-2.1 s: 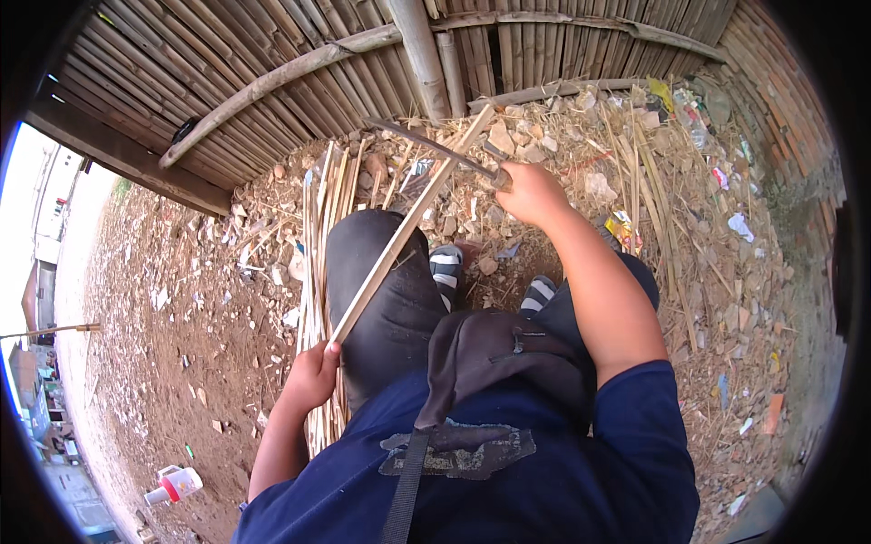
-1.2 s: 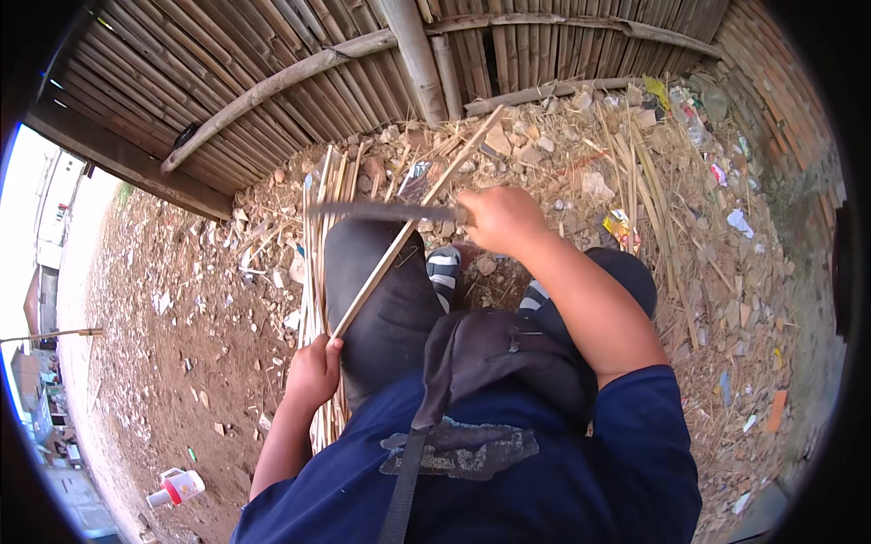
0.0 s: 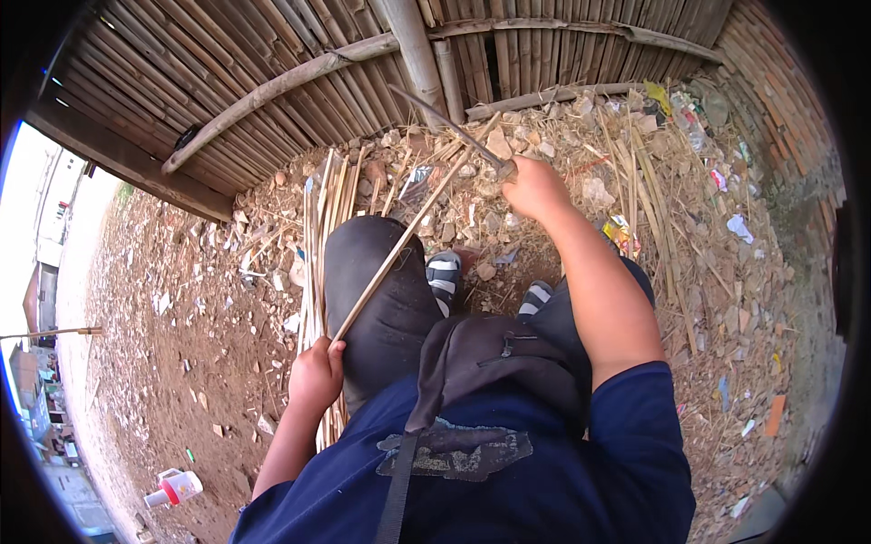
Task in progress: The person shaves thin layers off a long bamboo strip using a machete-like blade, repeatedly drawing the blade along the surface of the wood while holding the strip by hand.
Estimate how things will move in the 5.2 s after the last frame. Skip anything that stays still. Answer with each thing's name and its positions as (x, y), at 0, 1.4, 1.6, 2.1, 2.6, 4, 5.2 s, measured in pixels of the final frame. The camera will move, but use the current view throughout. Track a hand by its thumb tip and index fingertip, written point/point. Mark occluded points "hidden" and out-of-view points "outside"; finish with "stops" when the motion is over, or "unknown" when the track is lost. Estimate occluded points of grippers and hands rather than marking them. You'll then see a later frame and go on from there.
machete with wooden handle: (456, 131) (483, 129) (429, 172) (428, 187) (594, 102) (595, 73) (539, 81)
wide flat bamboo strip: (415, 223) (410, 231) (417, 226) (413, 225) (403, 228) (528, 60) (491, 116)
left hand: (340, 343)/(329, 356) (325, 341)/(319, 353) (325, 342)/(319, 353) (321, 345)/(317, 359) (318, 355)/(318, 372) (481, 192)/(499, 210) (386, 49)/outside
right hand: (504, 191)/(505, 177) (528, 183)/(526, 175) (516, 189)/(512, 180) (514, 199)/(508, 189) (562, 153)/(565, 158) (547, 144)/(553, 149) (554, 174)/(557, 162)

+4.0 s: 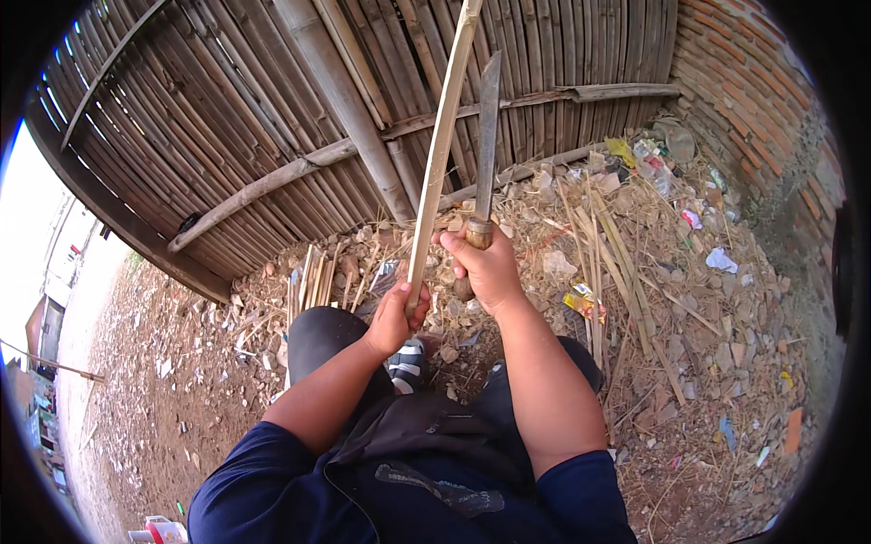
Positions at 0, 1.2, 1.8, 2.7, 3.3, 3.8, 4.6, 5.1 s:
machete with wooden handle: (486, 156) (440, 176) (455, 183) (379, 298) (363, 263) (355, 291) (345, 300) (352, 301)
wide flat bamboo strip: (438, 156) (400, 217) (360, 232) (375, 302) stops
left hand: (404, 284)/(425, 297) (309, 172)/(305, 112) (258, 274)/(248, 272) (305, 386)/(292, 397) (301, 383)/(288, 394) stops
right hand: (444, 235)/(456, 238) (462, 260)/(468, 248) (495, 251)/(507, 244) (416, 313)/(425, 305) (414, 298)/(419, 291) (419, 304)/(423, 295) (414, 304)/(414, 295) (422, 300)/(421, 293)

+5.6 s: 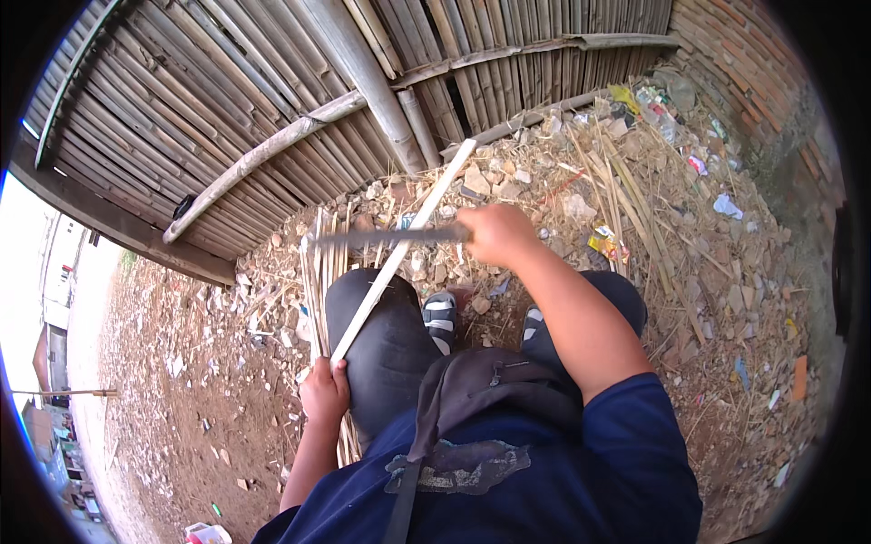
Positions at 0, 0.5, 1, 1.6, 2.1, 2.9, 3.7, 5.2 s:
machete with wooden handle: (395, 237) (396, 248) (383, 265) (429, 187) (455, 186) (442, 204) (561, 150) (652, 316)
wide flat bamboo strip: (401, 249) (398, 251) (400, 254) (402, 253) (404, 260) (416, 265) (331, 255) hidden
left hand: (342, 362)/(329, 375) (338, 361)/(329, 378) (334, 360)/(337, 390) (341, 357)/(341, 378) (341, 359)/(335, 379) (343, 361)/(330, 376) (303, 371)/(303, 387) (334, 399)/(314, 400)
right hand: (477, 237)/(474, 231) (472, 240)/(469, 229) (463, 251)/(457, 244) (481, 234)/(477, 230) (490, 226)/(488, 220) (497, 231)/(493, 229) (542, 191)/(546, 195) (643, 348)/(651, 349)

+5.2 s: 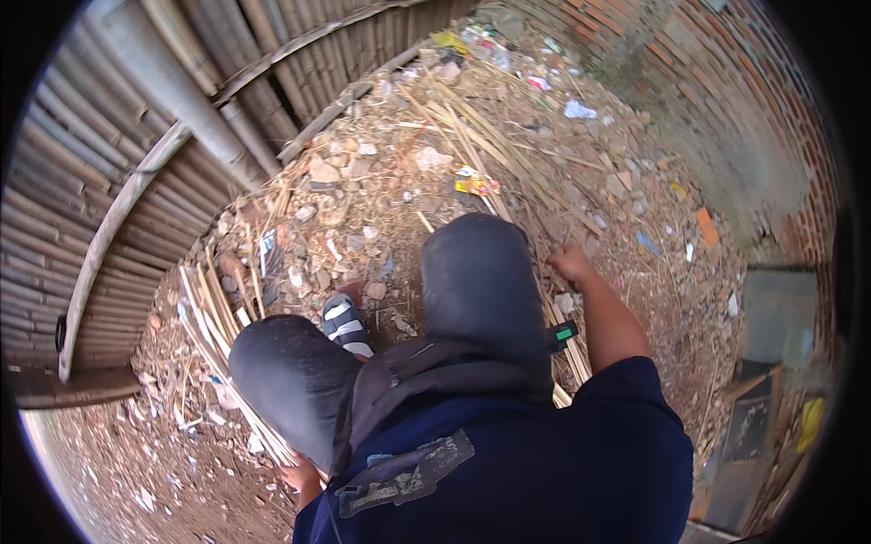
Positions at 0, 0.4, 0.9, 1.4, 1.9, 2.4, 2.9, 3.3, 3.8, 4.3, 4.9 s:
machete with wooden handle: (544, 231) (534, 269) (519, 275) (526, 276) (547, 246) (565, 210) (543, 165) (580, 217) (611, 166) (652, 108) (566, 117)
tapered bamboo strip: hidden hidden (521, 209) (523, 210) (540, 194) (542, 141) (481, 136) (438, 175) (355, 267) (198, 351) (257, 420)
left hand: (294, 450)/(277, 461) (272, 439)/(254, 445) (279, 439)/(261, 443) (285, 436)/(271, 439) (294, 435)/(283, 438) (281, 431)/(274, 433) (209, 321)/(192, 306) (391, 229)/(389, 170) (301, 286)/(297, 253) (234, 472)/(232, 474) (317, 471)/(296, 480)
right hand: (549, 262)/(557, 260) (544, 303)/(553, 295) (533, 314)/(539, 307) (537, 313)/(542, 304) (554, 289)/(560, 280) (574, 251)/(581, 241) (576, 245)/(576, 222) (617, 297)/(616, 270) (654, 258)/(652, 235) (669, 186)/(667, 163) (602, 198)/(593, 169)

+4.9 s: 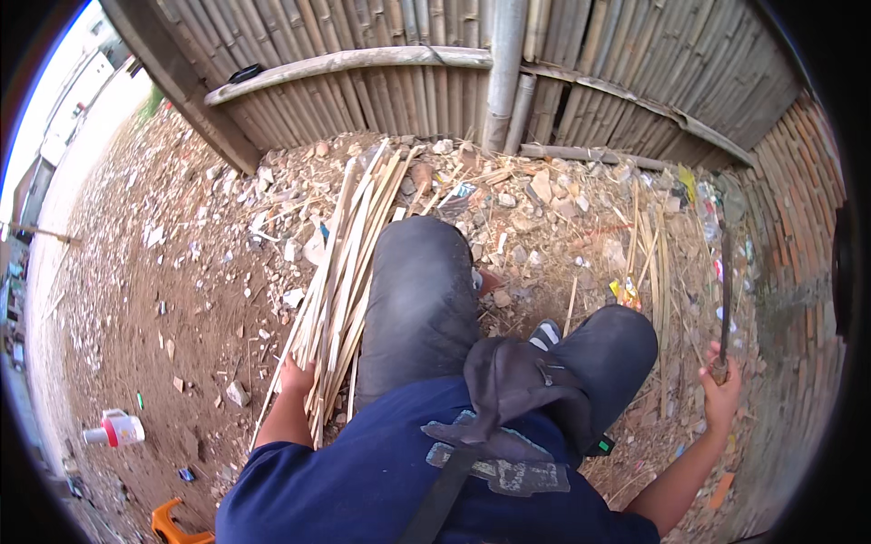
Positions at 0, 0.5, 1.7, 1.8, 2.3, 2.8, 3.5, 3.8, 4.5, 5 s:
machete with wooden handle: (725, 299) (605, 404) (588, 374) (593, 377) (652, 384) (688, 352) (712, 238) (549, 212) (467, 217) (466, 213)
long narrow bamboo strip: hidden hidden (615, 317) (619, 321) (672, 361) (670, 317) (498, 231) (496, 197) (468, 228) (470, 247)
left hand: (313, 365)/(288, 353) (319, 351)/(303, 343) (321, 320)/(310, 319) (325, 318)/(316, 318) (335, 279)/(335, 284) (573, 180)/(601, 139) (432, 234)/(406, 224) (376, 297)/(362, 311) (375, 307)/(363, 313) (385, 315)/(372, 320)
right hand: (702, 375)/(713, 351) (588, 427)/(596, 430) (565, 406)/(576, 401) (567, 410)/(578, 405) (623, 428)/(634, 426) (662, 412)/(673, 404) (728, 309)/(742, 299) (597, 277)/(607, 262) (527, 252)/(526, 246) (527, 256)/(527, 249)

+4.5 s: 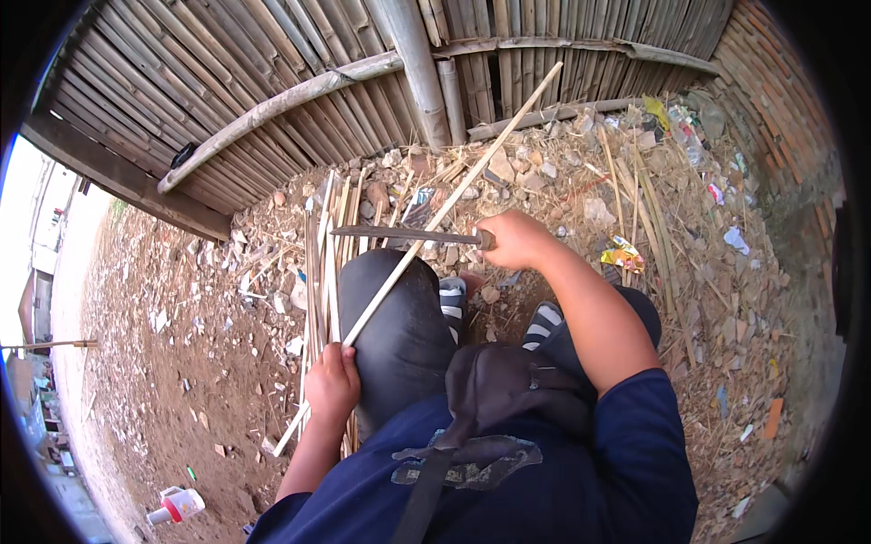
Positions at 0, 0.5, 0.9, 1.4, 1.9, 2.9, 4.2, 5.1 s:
machete with wooden handle: (412, 234) (409, 231) (426, 219) (419, 230) (425, 241) (478, 189) (468, 210) (465, 221)
long narrow bamboo strip: (419, 243) (424, 263) (415, 268) (417, 272) (420, 271) (413, 264) (406, 274) (417, 275)
left hand: (348, 349)/(341, 355) (358, 354)/(349, 361) (354, 360)/(345, 368) (341, 370)/(331, 377) (327, 378)/(320, 384) (308, 403)/(305, 410) (340, 369)/(330, 376) (339, 371)/(328, 374)
right hand: (485, 251)/(484, 244) (486, 255)/(485, 247) (494, 247)/(491, 239) (496, 251)/(490, 241) (506, 251)/(495, 242) (529, 223)/(528, 219) (510, 238)/(505, 233) (506, 246)/(504, 241)

